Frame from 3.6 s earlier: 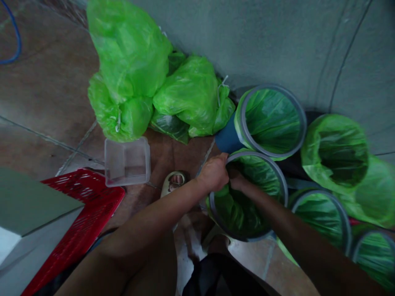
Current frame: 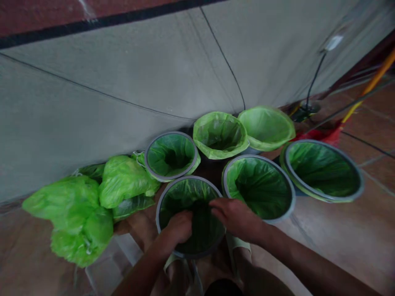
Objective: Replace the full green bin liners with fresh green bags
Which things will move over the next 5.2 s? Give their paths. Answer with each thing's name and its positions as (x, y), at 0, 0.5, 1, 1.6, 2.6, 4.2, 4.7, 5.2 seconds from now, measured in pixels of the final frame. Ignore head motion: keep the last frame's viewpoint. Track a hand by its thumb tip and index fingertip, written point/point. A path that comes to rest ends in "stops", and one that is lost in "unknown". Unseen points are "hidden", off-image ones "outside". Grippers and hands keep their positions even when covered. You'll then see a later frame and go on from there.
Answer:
grey-rimmed bin with green liner: (191, 216) (191, 213) (191, 213) (191, 213) (198, 217) (196, 219) (185, 219) (199, 218)
left hand: (190, 226)/(194, 222) (229, 184)/(226, 174) (223, 179)/(224, 164) (225, 179)/(223, 164) (166, 195)/(167, 190) (165, 246)/(166, 231) (151, 226)/(160, 222) (157, 211)/(163, 217)
right hand: (213, 211)/(211, 208) (239, 212)/(237, 209) (264, 206)/(258, 206) (265, 204)/(259, 203) (196, 179)/(197, 180) unknown

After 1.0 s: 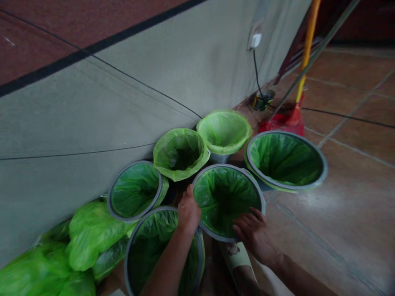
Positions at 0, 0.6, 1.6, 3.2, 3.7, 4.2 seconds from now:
grey-rimmed bin with green liner: (163, 253) (163, 253) (177, 255) (170, 263) (154, 270) (175, 259)
left hand: (192, 203)/(191, 186) (192, 204)/(187, 187) (134, 242)/(138, 234) outside/(142, 287) (117, 293)/(133, 278) (129, 265)/(137, 270)
right hand: (236, 225)/(232, 225) (236, 222)/(232, 221) (165, 212)/(169, 210) unknown

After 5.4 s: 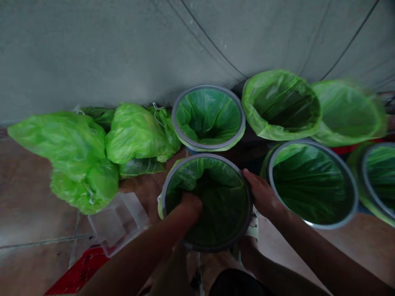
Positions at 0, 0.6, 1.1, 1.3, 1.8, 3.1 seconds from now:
grey-rimmed bin with green liner: (207, 202) (206, 202) (206, 209) stops
left hand: (199, 208)/(201, 208) (179, 156)/(180, 161) (184, 153)/(189, 162) (198, 159)/(200, 157) (172, 170)/(175, 168) (153, 213)/(164, 208)
right hand: (246, 170)/(235, 173) (242, 174)/(236, 178) (223, 156)/(220, 159) (216, 161)/(213, 158) (234, 173)/(229, 174) (255, 234)/(243, 225)

